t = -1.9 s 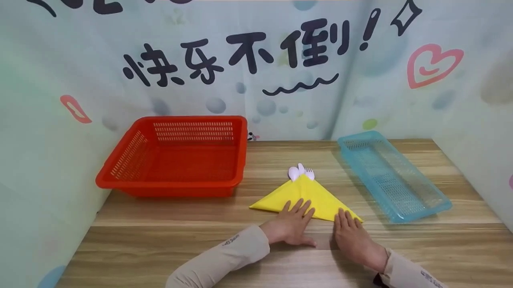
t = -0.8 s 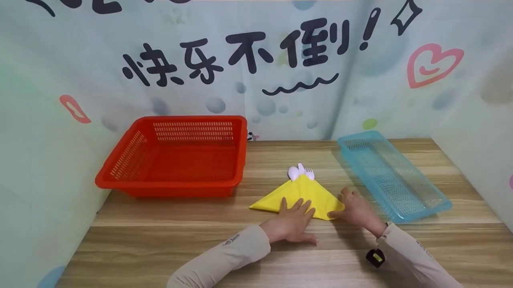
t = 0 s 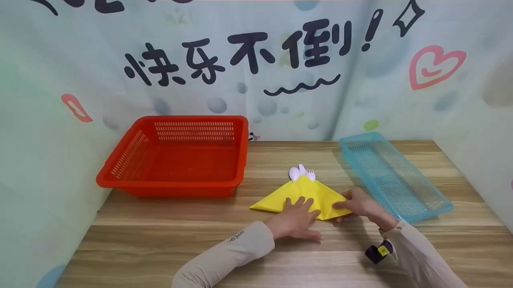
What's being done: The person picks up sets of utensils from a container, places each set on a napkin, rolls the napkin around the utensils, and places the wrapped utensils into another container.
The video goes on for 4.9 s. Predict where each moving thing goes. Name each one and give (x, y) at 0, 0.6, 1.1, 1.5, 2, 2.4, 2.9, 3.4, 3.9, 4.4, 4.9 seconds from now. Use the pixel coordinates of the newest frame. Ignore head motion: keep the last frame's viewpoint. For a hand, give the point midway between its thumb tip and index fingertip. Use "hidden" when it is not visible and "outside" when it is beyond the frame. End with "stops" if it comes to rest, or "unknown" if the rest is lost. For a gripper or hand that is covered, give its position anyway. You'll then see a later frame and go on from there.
left hand: (321, 220) (317, 218) (305, 201) (304, 187) (291, 199) (294, 198) (302, 222) (301, 218) (297, 212) (289, 212) (289, 219)
right hand: (330, 199) (320, 191) (307, 191) (301, 197) (304, 209) (306, 210) (311, 214) (322, 220) (304, 211) stops

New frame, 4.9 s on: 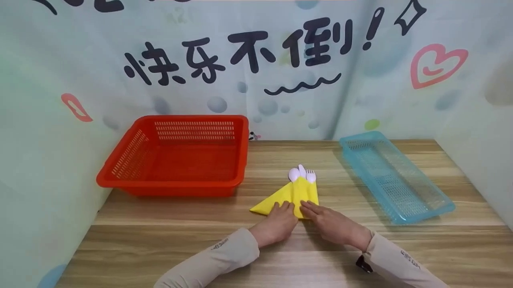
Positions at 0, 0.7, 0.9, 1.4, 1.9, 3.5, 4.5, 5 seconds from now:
left hand: (290, 219) (292, 204) (294, 203) (291, 206) (291, 212) (303, 195) (298, 213) (303, 208)
right hand: (307, 210) (304, 209) (303, 209) (300, 209) (297, 206) (296, 198) (307, 204) (314, 208)

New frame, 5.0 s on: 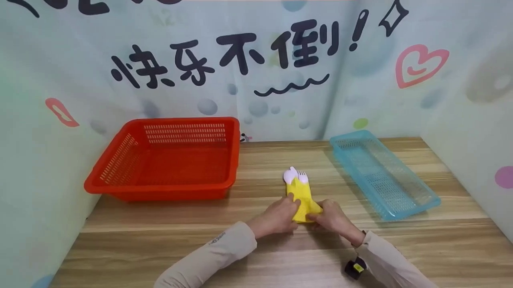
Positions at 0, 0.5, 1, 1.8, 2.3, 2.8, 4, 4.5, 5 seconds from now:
yellow napkin with white plastic utensils: (301, 197) (300, 197) (300, 197) (300, 197) (300, 195) (300, 177) (292, 172) (289, 178) (286, 181)
left hand: (295, 208) (292, 201) (290, 193) (294, 200) (294, 201) (302, 184) (295, 176) (295, 173) (290, 168)
right hand: (306, 208) (308, 207) (310, 199) (306, 200) (307, 198) (304, 184) (303, 183) (304, 188) (303, 192)

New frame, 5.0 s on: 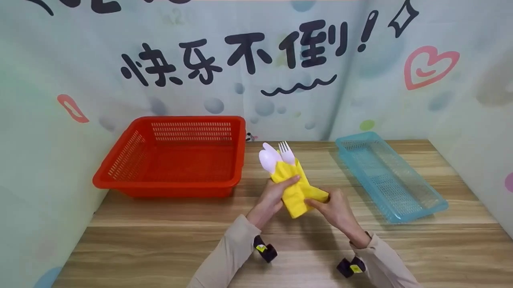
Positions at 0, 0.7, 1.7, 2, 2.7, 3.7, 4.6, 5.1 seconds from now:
yellow napkin with white plastic utensils: (291, 181) (290, 180) (308, 171) (305, 173) (300, 171) (296, 167) stops
left hand: (295, 168) (294, 167) (303, 182) (305, 184) (303, 181) (298, 174) stops
right hand: (308, 192) (307, 189) (311, 184) (309, 186) (308, 182) (301, 187) (310, 177) (311, 175)

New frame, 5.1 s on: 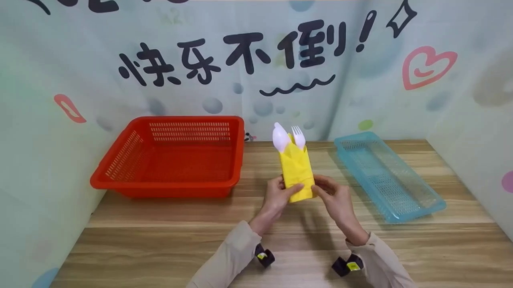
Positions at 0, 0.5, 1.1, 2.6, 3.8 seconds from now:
yellow napkin with white plastic utensils: (296, 166) (297, 167) (297, 167) (297, 183) (262, 161)
left hand: (299, 174) (299, 176) (298, 176) (299, 192) (263, 167)
right hand: (310, 175) (309, 178) (308, 180) (303, 195) (285, 181)

